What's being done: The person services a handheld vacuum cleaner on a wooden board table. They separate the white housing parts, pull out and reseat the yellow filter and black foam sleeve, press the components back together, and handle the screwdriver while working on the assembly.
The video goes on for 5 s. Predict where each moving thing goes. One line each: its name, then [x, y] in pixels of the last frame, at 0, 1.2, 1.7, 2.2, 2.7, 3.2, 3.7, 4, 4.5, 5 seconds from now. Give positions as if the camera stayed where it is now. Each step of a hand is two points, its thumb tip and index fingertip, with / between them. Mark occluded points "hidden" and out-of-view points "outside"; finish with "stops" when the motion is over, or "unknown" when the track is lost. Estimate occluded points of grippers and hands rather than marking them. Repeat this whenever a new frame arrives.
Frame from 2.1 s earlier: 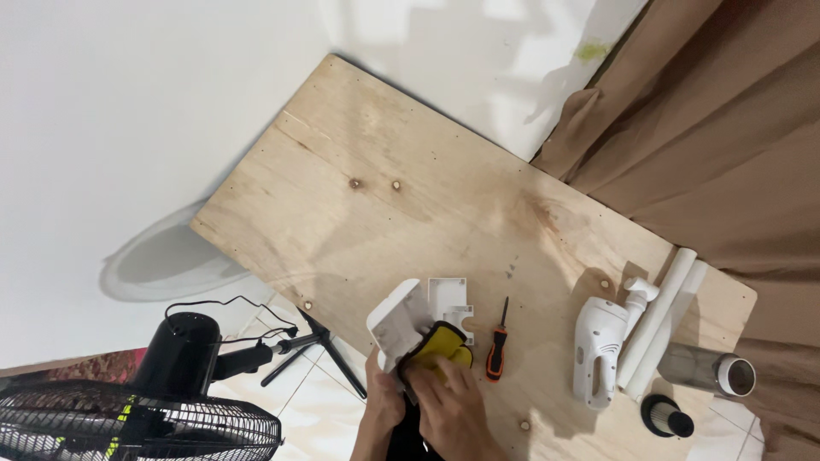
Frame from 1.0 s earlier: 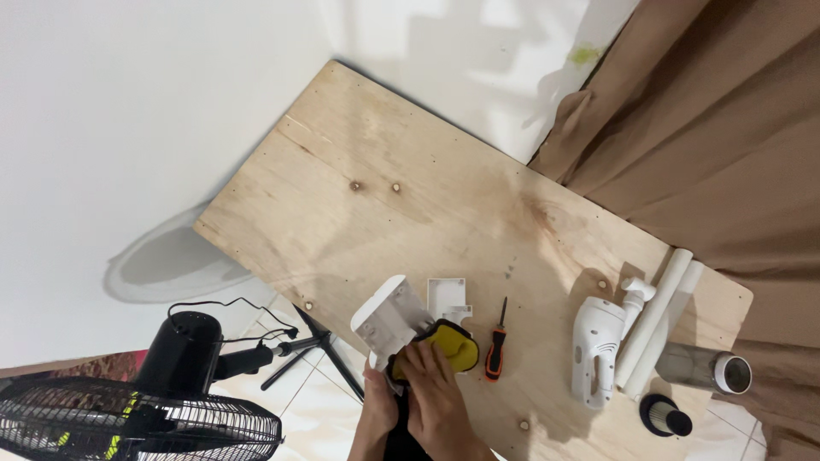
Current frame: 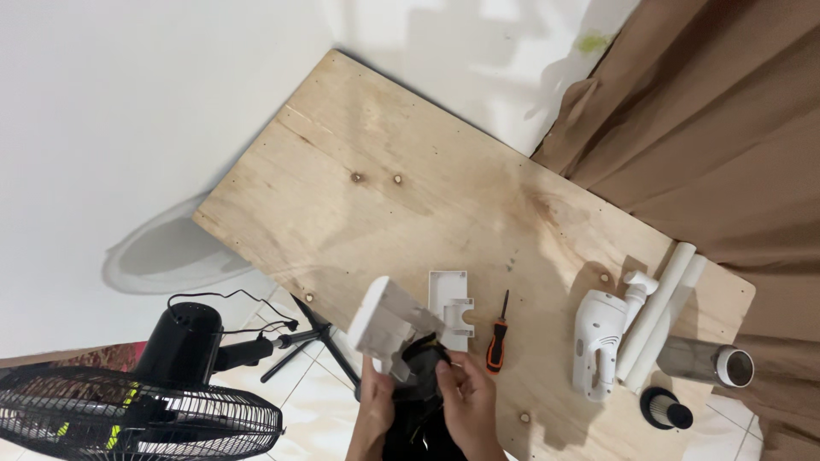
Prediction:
white plastic vacuum floor-head housing: [392, 329] [401, 336] [410, 344] [410, 350] [408, 338] [417, 337] [416, 339] [417, 345] [419, 352] [414, 338]
yellow and dark gray cleaning cloth: [427, 359] [456, 339] [441, 312] [445, 326] [446, 322] [454, 323] [449, 320] [449, 320] [458, 303] [458, 306]
left hand: [388, 362]/[377, 325] [366, 348]/[387, 322] [390, 352]/[407, 327] [388, 346]/[408, 333] [392, 349]/[413, 326] [406, 353]/[419, 324] [406, 361]/[422, 329] [393, 347]/[419, 327] [381, 343]/[418, 330] [405, 353]/[420, 322]
right hand: [438, 362]/[435, 356] [468, 342]/[473, 335] [429, 357]/[415, 328] [429, 369]/[414, 346] [422, 366]/[408, 344] [429, 362]/[418, 342] [431, 360]/[424, 345] [433, 352]/[431, 345] [455, 347]/[451, 329] [427, 362]/[424, 339]

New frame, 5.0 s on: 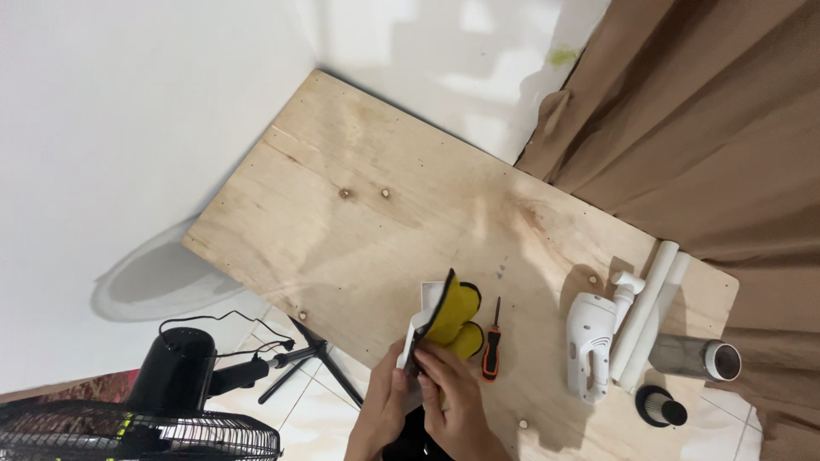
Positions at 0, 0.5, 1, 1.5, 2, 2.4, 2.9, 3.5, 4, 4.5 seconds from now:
white plastic vacuum floor-head housing: [409, 351] [411, 342] [406, 347] [406, 353] [418, 384] [413, 360] [436, 358] [441, 347] [446, 367] [412, 361]
yellow and dark gray cleaning cloth: [451, 316] [435, 330] [439, 333] [434, 328] [446, 333] [457, 321] [460, 312] [472, 310] [467, 308] [434, 325]
left hand: [400, 367]/[415, 335] [424, 366]/[398, 321] [418, 374]/[399, 331] [414, 377]/[402, 335] [389, 363]/[407, 347] [373, 332]/[396, 323] [420, 346]/[407, 312] [467, 379]/[412, 303] [448, 400]/[441, 324] [425, 347]/[408, 309]
right hand: [423, 375]/[419, 352] [448, 375]/[445, 354] [425, 378]/[421, 359] [425, 375]/[417, 357] [482, 334]/[464, 319] [497, 327]/[487, 319] [460, 339]/[458, 327] [475, 343]/[472, 324] [476, 360]/[466, 324] [429, 395]/[432, 354]

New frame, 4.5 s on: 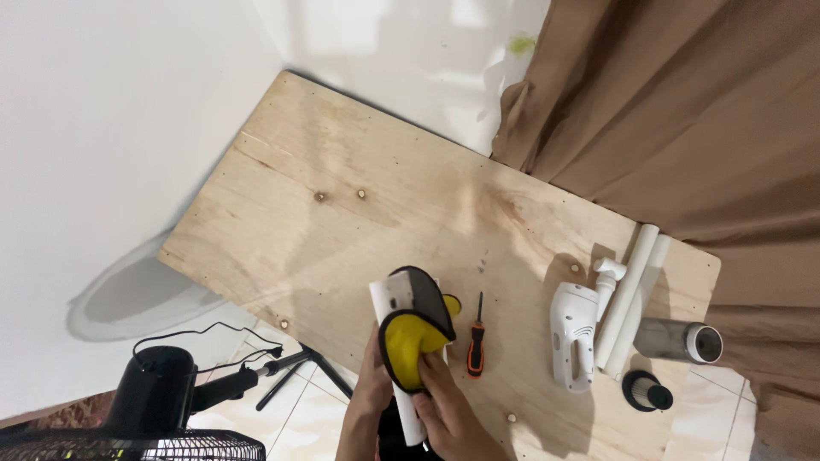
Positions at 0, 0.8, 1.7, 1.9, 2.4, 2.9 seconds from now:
white plastic vacuum floor-head housing: [398, 364] [383, 358] [394, 389] [404, 391] [364, 332] [409, 336]
yellow and dark gray cleaning cloth: [418, 327] [425, 317] [434, 333] [432, 307] [404, 335] [519, 407]
left hand: [409, 349]/[393, 311] [375, 361]/[395, 327] [378, 409]/[402, 339] [384, 415]/[403, 344] [359, 341]/[358, 302] [408, 334]/[410, 298]
right hand: [416, 398]/[417, 356] [417, 369]/[411, 354] [414, 382]/[409, 358] [431, 354]/[426, 338] [420, 402]/[413, 374] [535, 376]/[535, 366]

